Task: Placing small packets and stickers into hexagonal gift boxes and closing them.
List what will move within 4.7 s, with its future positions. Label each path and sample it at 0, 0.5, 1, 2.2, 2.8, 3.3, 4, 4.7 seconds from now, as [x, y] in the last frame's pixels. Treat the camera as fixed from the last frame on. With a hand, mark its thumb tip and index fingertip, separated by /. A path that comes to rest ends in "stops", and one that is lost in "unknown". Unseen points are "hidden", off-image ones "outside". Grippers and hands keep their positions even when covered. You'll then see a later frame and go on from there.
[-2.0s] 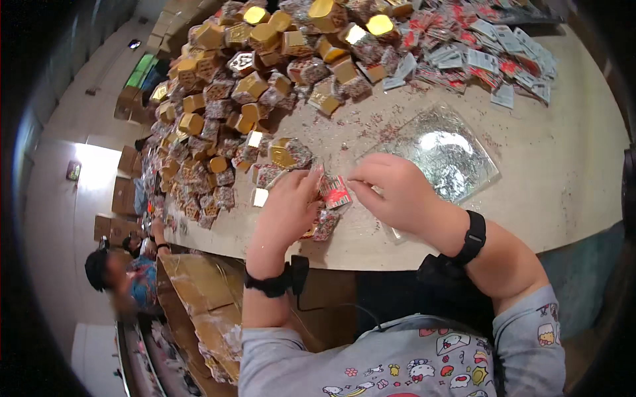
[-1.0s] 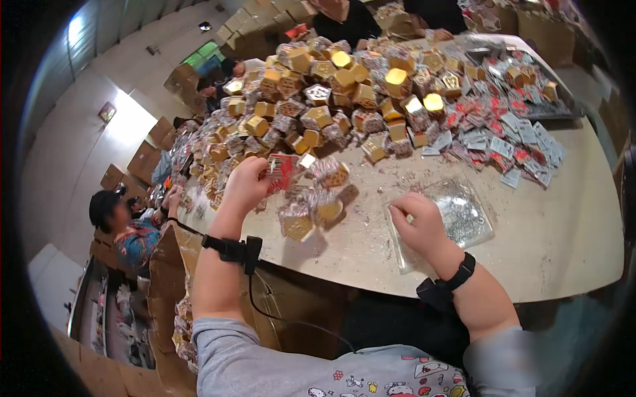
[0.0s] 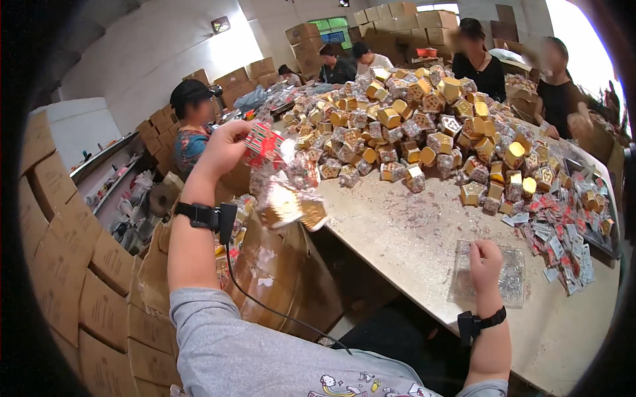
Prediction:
bunch of tagged gold house ornaments: [285, 187] [194, 212] hidden hidden hidden hidden hidden hidden
small stack of red and white tags: hidden hidden hidden hidden [547, 264] [452, 256] [462, 273] [462, 273]
left hand: [251, 142]/[257, 135] [171, 210]/[163, 207] [261, 258]/[263, 239] [418, 259]/[419, 257] [420, 260]/[420, 257] [427, 275]/[435, 251] [426, 266]/[426, 264] [419, 276]/[421, 271]
right hand: [475, 246]/[475, 249] [472, 249]/[473, 251] [479, 266]/[485, 259] [548, 260]/[558, 256] [566, 252]/[568, 247] [439, 273]/[440, 262] [492, 265]/[495, 263] [491, 264]/[494, 262]

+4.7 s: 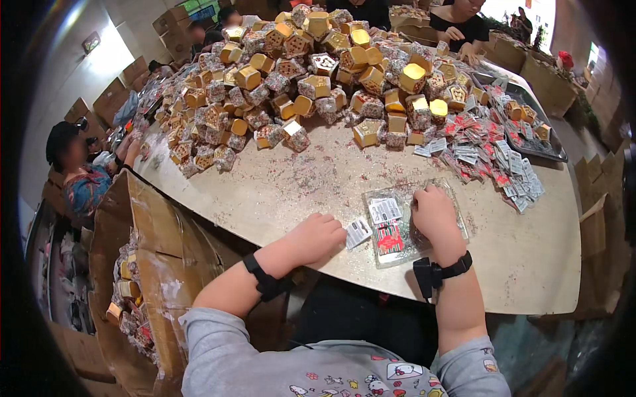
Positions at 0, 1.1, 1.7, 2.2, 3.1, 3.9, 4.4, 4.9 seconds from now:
small stack of red and white tags: [386, 228] [392, 141] [332, 198] stops
left hand: [338, 245]/[337, 239] [373, 56]/[372, 47] [343, 190]/[345, 173] [366, 223]/[375, 208] [363, 220]/[376, 209] [361, 220]/[372, 202] [363, 227]/[368, 204] [364, 227]/[368, 204]
right hand: [418, 204]/[420, 202] [418, 203]/[419, 200] [412, 206]/[413, 204] [392, 218]/[395, 219] [401, 206]/[399, 201] [384, 213]/[380, 209] [385, 213]/[378, 211] [385, 206]/[378, 205]

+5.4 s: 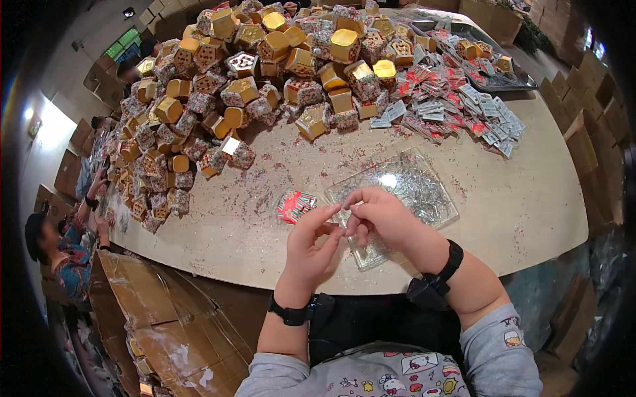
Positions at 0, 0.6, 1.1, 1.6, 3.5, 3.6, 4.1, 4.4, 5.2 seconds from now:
gold house ornament with sprinkled roof: [314, 122] [314, 122] [314, 122] [314, 122] [301, 218] stops
red and white hang tag: [341, 222] [338, 230] [337, 231] [339, 238] [337, 207] [338, 208] [335, 209] [336, 209] [336, 235]
left hand: [338, 231]/[333, 208] [332, 231]/[325, 219] [331, 231]/[324, 226] [333, 237]/[325, 229] [300, 228]/[283, 205] [301, 230]/[282, 208] [304, 232]/[282, 213] stops
right hand: [352, 207]/[344, 207] [346, 225]/[346, 228] [345, 222]/[350, 220] [339, 224]/[332, 224] [347, 221]/[344, 217] [346, 223]/[342, 219] [345, 231]/[342, 226] [345, 232]/[343, 227] [340, 232]/[333, 225]

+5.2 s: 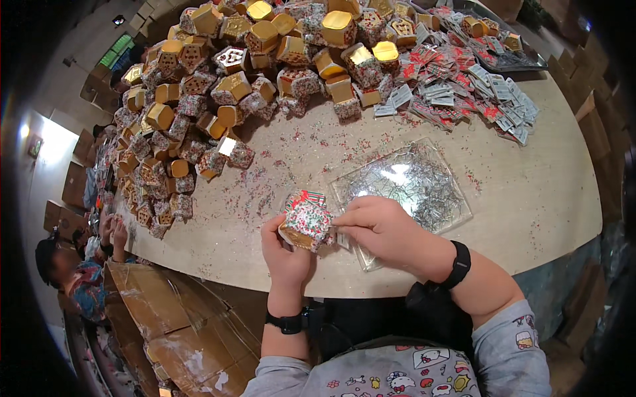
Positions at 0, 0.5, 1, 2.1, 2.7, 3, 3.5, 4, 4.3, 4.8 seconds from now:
small stack of red and white tags: [306, 199] [306, 199] [306, 199] [301, 217] stops
gold house ornament with sprinkled roof: [306, 225] [313, 233] [248, 239] [224, 224] stops
red and white hang tag: [342, 238] [339, 250] [294, 229] hidden hidden hidden hidden hidden hidden hidden
red and white hang tag: hidden hidden hidden hidden [301, 221] [314, 229] [317, 228] [324, 231] [333, 236] [343, 240]
left hand: [309, 232]/[286, 216] [312, 234]/[288, 220] [254, 244]/[229, 231] [302, 232]/[299, 206] [303, 239]/[290, 207] [316, 241]/[305, 214] [320, 242]/[310, 215] [332, 245]/[320, 217] [343, 244]/[334, 225] [339, 246]/[334, 242]
right hand: [345, 235]/[338, 228] [344, 247]/[342, 240] [357, 215]/[360, 208] [378, 203]/[376, 202] [369, 205]/[361, 203] [358, 235]/[357, 232] [357, 228]/[357, 223] [355, 231]/[351, 227] [362, 227]/[357, 223] [353, 230]/[352, 224]

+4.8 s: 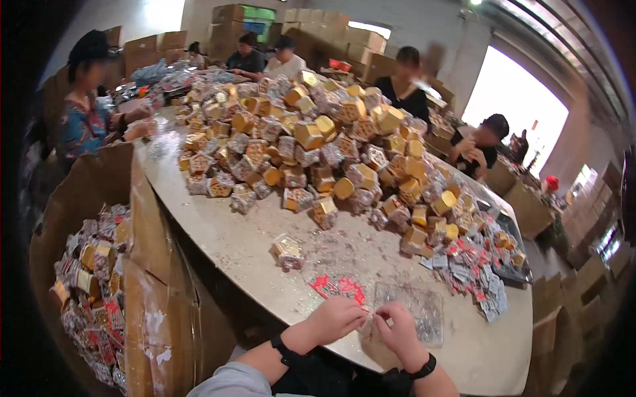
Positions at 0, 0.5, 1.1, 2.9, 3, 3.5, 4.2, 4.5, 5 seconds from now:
gold house ornament with sprinkled roof: [324, 212] [324, 212] [324, 212] [323, 224] [342, 245] [342, 301] [346, 305] [345, 301] [353, 306]
red and white hang tag: [367, 320] [362, 320] [363, 327] [348, 321] [354, 324] [360, 326] [359, 325] [355, 323] [357, 328]
left hand: [362, 322]/[361, 318] [357, 325]/[359, 324] [364, 324]/[365, 317] [318, 222]/[323, 213] [331, 248]/[334, 234] [336, 318]/[330, 299] [339, 320]/[338, 310] [337, 317]/[333, 300] [344, 322]/[343, 307]
right hand: [376, 317]/[379, 313] [366, 320]/[363, 315] [372, 325]/[364, 317] [362, 324]/[358, 319] [364, 325]/[363, 320] [370, 327]/[370, 320] [368, 326]/[368, 319] [363, 325]/[362, 316] [367, 324]/[367, 318]

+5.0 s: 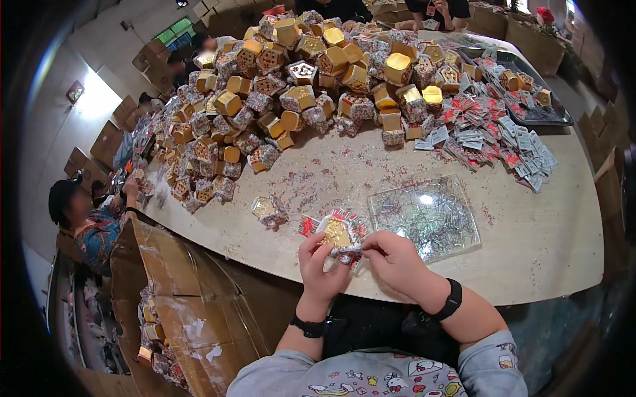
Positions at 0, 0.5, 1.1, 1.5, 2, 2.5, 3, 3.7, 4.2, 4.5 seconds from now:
small stack of red and white tags: [336, 219] [336, 219] [336, 219] [324, 216] [322, 217] [324, 225] stops
gold house ornament with sprinkled roof: [340, 238] [339, 239] [250, 203] [263, 259] stops
red and white hang tag: hidden hidden hidden hidden hidden [334, 224] [352, 229] [351, 224] [351, 230] [347, 229]
left hand: [350, 255]/[331, 244] [348, 255]/[328, 243] [300, 233]/[294, 208] [329, 238]/[326, 218] [337, 244]/[331, 236] [336, 235]/[331, 234] [365, 252]/[364, 246] [349, 247]/[347, 243] [361, 260]/[362, 260] [366, 266]/[364, 261]
right hand: [364, 253]/[364, 246] [363, 255]/[364, 245] [387, 237]/[389, 225] [402, 241]/[401, 242] [396, 228]/[396, 227] [393, 225]/[389, 218] [375, 244]/[372, 239] [371, 247]/[367, 239] [366, 251]/[364, 247] [365, 253]/[358, 248]

